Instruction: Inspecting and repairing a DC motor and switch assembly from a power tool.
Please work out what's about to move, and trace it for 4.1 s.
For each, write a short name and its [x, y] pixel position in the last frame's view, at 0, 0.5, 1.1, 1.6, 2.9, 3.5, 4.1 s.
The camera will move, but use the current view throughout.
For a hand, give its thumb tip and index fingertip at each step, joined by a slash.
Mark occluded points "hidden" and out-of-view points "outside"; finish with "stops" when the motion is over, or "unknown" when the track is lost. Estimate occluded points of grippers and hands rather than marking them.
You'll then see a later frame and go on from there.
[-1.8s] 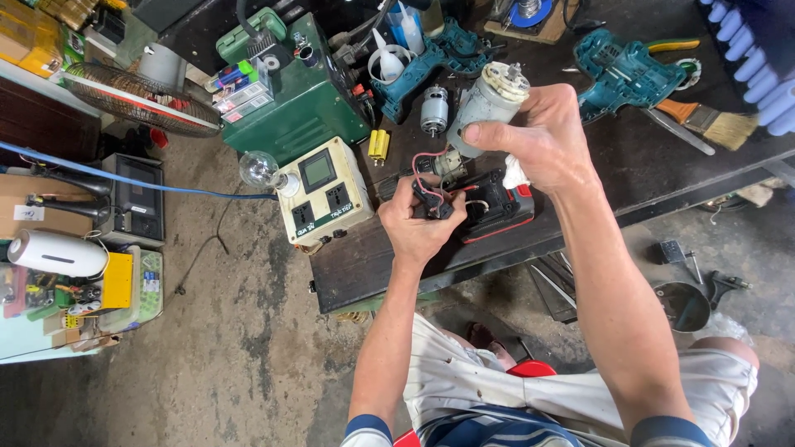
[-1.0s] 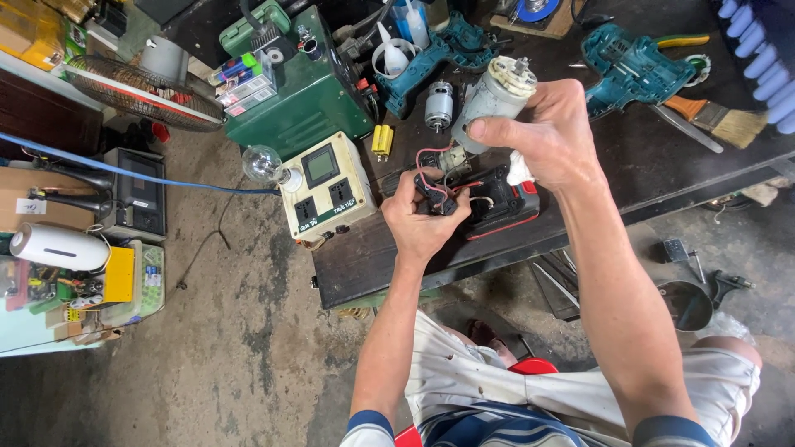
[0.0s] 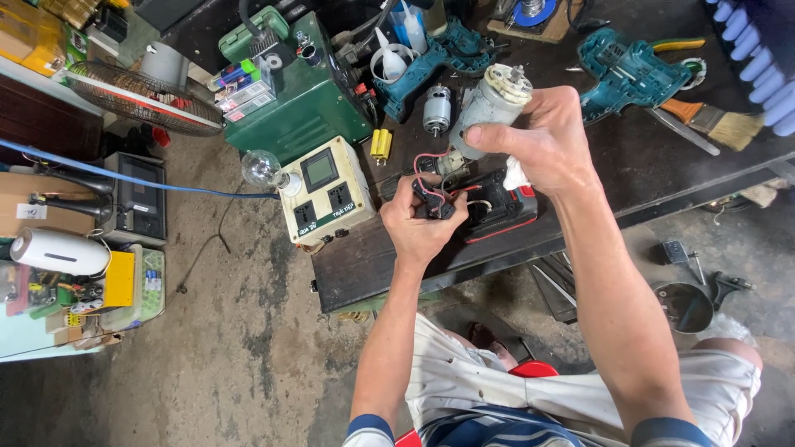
large silver DC motor with cream end plate: [489, 109] [491, 110] [488, 109] [484, 107] [502, 96] stops
left hand: [465, 196]/[438, 184] [464, 196]/[439, 189] [465, 227]/[441, 196] [429, 201]/[434, 198] [464, 192]/[442, 181] stops
right hand: [465, 132]/[478, 134] [465, 134]/[475, 133] [465, 127]/[471, 124] [459, 130]/[466, 127] [476, 115]/[482, 110] stops

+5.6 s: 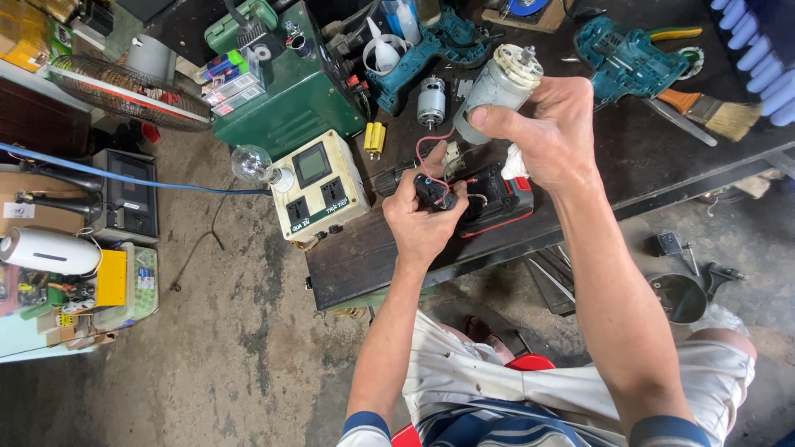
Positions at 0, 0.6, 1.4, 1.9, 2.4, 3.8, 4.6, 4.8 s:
large silver DC motor with cream end plate: [499, 92] [501, 95] [529, 102] [538, 108] [595, 156] [574, 181] [579, 184] [583, 191]
black trigger switch with wires: [434, 192] [433, 195] [454, 197] [456, 204] [509, 234] [508, 260] [518, 269] [521, 277]
crumpled white tissue: [513, 164] [516, 167] [538, 172] [548, 175] [573, 216] [553, 234] [548, 229] [553, 237]
left hand: [461, 185]/[443, 175] [465, 189]/[440, 168] [470, 231]/[457, 176] [460, 248]/[509, 175] [460, 245]/[518, 164] [466, 239]/[523, 182] [495, 241]/[525, 178] [494, 242]/[524, 174]
right hand: [471, 110]/[482, 115] [475, 115]/[478, 109] [511, 116]/[530, 134] [514, 122]/[545, 140] [592, 152]/[552, 154] [562, 185]/[553, 198] [570, 181]/[552, 194] [574, 194]/[559, 191]

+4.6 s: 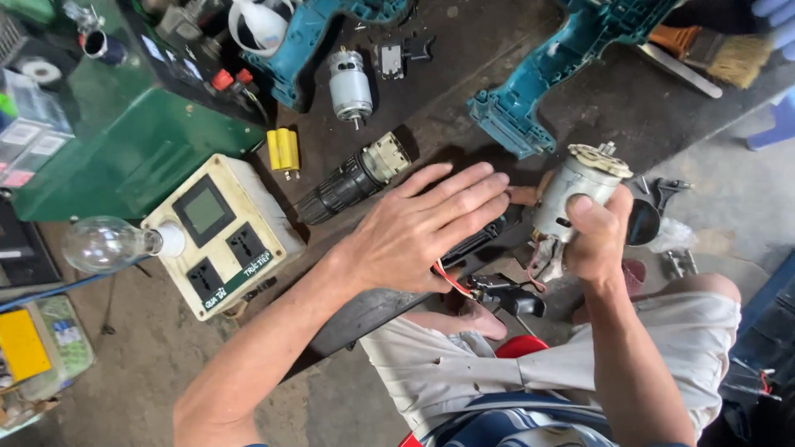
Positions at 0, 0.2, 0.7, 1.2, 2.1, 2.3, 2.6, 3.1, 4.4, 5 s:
large silver DC motor with cream end plate: [579, 194] [580, 195] [576, 199] [575, 193] [605, 189] [612, 188] [609, 186] [586, 188] [583, 207] [602, 234]
black trigger switch with wires: [509, 296] [514, 301] [508, 309] [496, 292] [507, 288] [508, 288] [508, 287] [502, 291] [498, 289] [492, 291]
black battery adapter plate: [472, 236] [476, 237] [475, 226] [486, 232] [499, 228] [499, 228] [499, 228] [500, 235] [472, 257] [431, 293]
black and red battery pack: [481, 230] [482, 229] [479, 206] [494, 224] [509, 219] [509, 219] [509, 219] [499, 225] [469, 228] [454, 234]
crumpled white tissue: [548, 261] [552, 263] [547, 264] [556, 257] [595, 260] [601, 261] [598, 260] [575, 257] [570, 275] [564, 288]
thin teal plastic strip: hidden hidden hidden hidden hidden [431, 62] [431, 77] [430, 97] stops
left hand: [481, 283]/[508, 200] [487, 309]/[507, 200] [462, 289]/[501, 201] [493, 291]/[504, 187] [497, 169]/[506, 172] [420, 68]/[432, 64] [425, 94]/[430, 88] [478, 302]/[522, 192] [461, 278]/[500, 219] [464, 295]/[465, 244]
right hand: [570, 197]/[540, 203] [572, 205]/[545, 194] [571, 211]/[545, 195] [567, 200]/[541, 201] [574, 192]/[570, 208] [575, 194]/[576, 211] [573, 194]/[574, 210] [581, 189]/[545, 203] [548, 222]/[551, 231] [610, 245]/[575, 219]

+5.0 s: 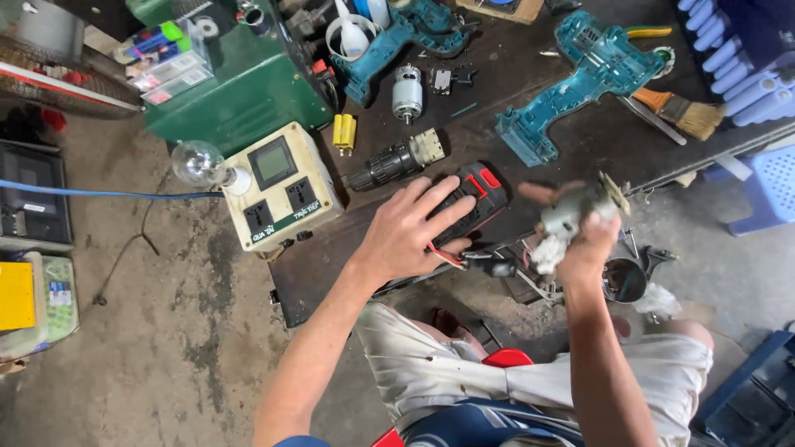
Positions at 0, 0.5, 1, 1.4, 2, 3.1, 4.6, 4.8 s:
large silver DC motor with cream end plate: [581, 211] [536, 250] [432, 257] [403, 280] [374, 272] [381, 238] [409, 215] [410, 218]
black trigger switch with wires: [489, 263] [454, 291] [390, 316] [406, 313] [389, 330] [405, 312] hidden hidden
black battery adapter plate: [450, 219] [418, 245] [342, 296] [346, 290] [305, 342] [417, 332] hidden hidden
black and red battery pack: [468, 201] [463, 202] [463, 202] [463, 202] [463, 202] [463, 202] [485, 184] [503, 169]
crumpled white tissue: [548, 253] [509, 291] [433, 317] [406, 334] [394, 319] [417, 285] [422, 263] [426, 268]
left hand: [470, 242]/[479, 196] [409, 244]/[436, 215] [343, 303]/[323, 254] [373, 325]/[322, 261] [318, 374]/[263, 339] [371, 279]/[379, 287] [394, 310]/[399, 325] [376, 322]/[375, 321]
right hand: [585, 216]/[563, 202] [539, 257]/[517, 237] [411, 271]/[411, 252] [380, 287]/[378, 279] [356, 283]/[369, 268] [370, 247]/[378, 232] [393, 224]/[393, 226] [407, 212]/[394, 214]

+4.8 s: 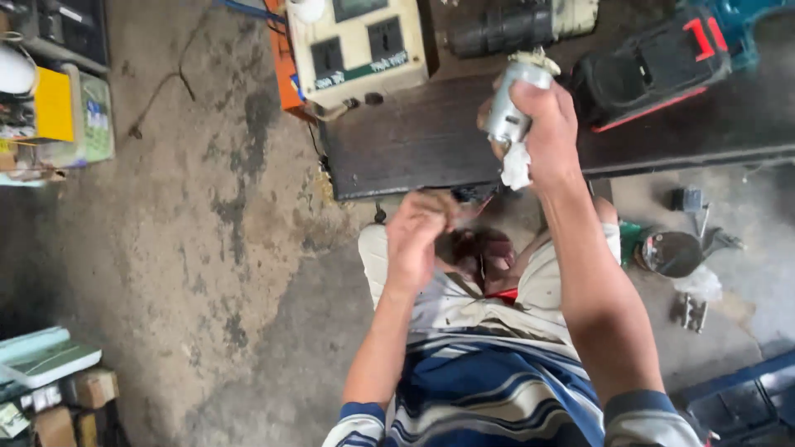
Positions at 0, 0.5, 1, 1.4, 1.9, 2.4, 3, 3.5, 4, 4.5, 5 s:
large silver DC motor with cream end plate: [518, 99] [500, 116] [518, 114] [516, 124] [532, 91] [609, 229] [580, 280] [466, 296] [414, 258] [393, 247] [519, 204]
black trigger switch with wires: hidden [480, 200] [507, 228] [487, 245] [461, 268] [469, 155] [420, 156] [428, 158] stops
black battery adapter plate: hidden hidden hidden hidden [486, 255] [488, 136] [482, 93] stops
crumpled white tissue: [515, 168] [531, 175] [552, 175] [578, 171] [555, 156] [629, 293] hidden hidden hidden hidden hidden
left hand: [441, 214]/[440, 213] [493, 166]/[490, 169] [498, 162]/[501, 177] [500, 167]/[494, 187] [451, 237]/[447, 240] [387, 89]/[400, 103] [335, 136]/[343, 116] [434, 272]/[471, 238] [391, 252]/[417, 229] [399, 256]/[389, 216] [546, 217]/[523, 168]
right hand: [520, 88]/[497, 90] [503, 106]/[475, 96] [516, 96]/[488, 104] [509, 109]/[495, 114] [532, 74]/[510, 99] [612, 230]/[590, 202] [587, 269]/[583, 251] [449, 300]/[468, 273] [614, 164]/[621, 188] [529, 91]/[534, 103] [747, 117]/[744, 125]

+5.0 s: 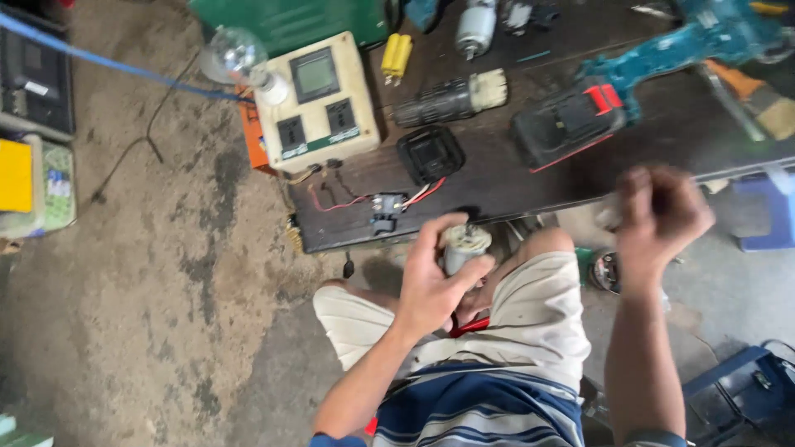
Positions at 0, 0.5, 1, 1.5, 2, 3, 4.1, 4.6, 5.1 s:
large silver DC motor with cream end plate: [465, 251] outside [626, 3] [628, 11] stops
black trigger switch with wires: [388, 210] hidden hidden hidden [383, 210] [465, 197] hidden hidden hidden
black battery adapter plate: [431, 154] [431, 154] [431, 154] [431, 154] [437, 157] [372, 131] [357, 121] [354, 117] [356, 135]
crumpled white tissue: hidden [659, 154] [644, 152] [662, 136] [675, 81] [664, 52] stops
left hand: [486, 260]/[465, 220] [636, 19]/outside [624, 19]/outside [422, 91]/[405, 95] [467, 128]/[399, 117] [285, 133]/[348, 99] [260, 58]/[287, 43] [303, 28]/outside [306, 54]/outside
right hand: [632, 172]/[632, 176] [672, 109]/[679, 114] [669, 118]/[678, 120] [680, 100]/[689, 106] [672, 59]/[680, 63] outside outside outside [345, 24]/[320, 21]

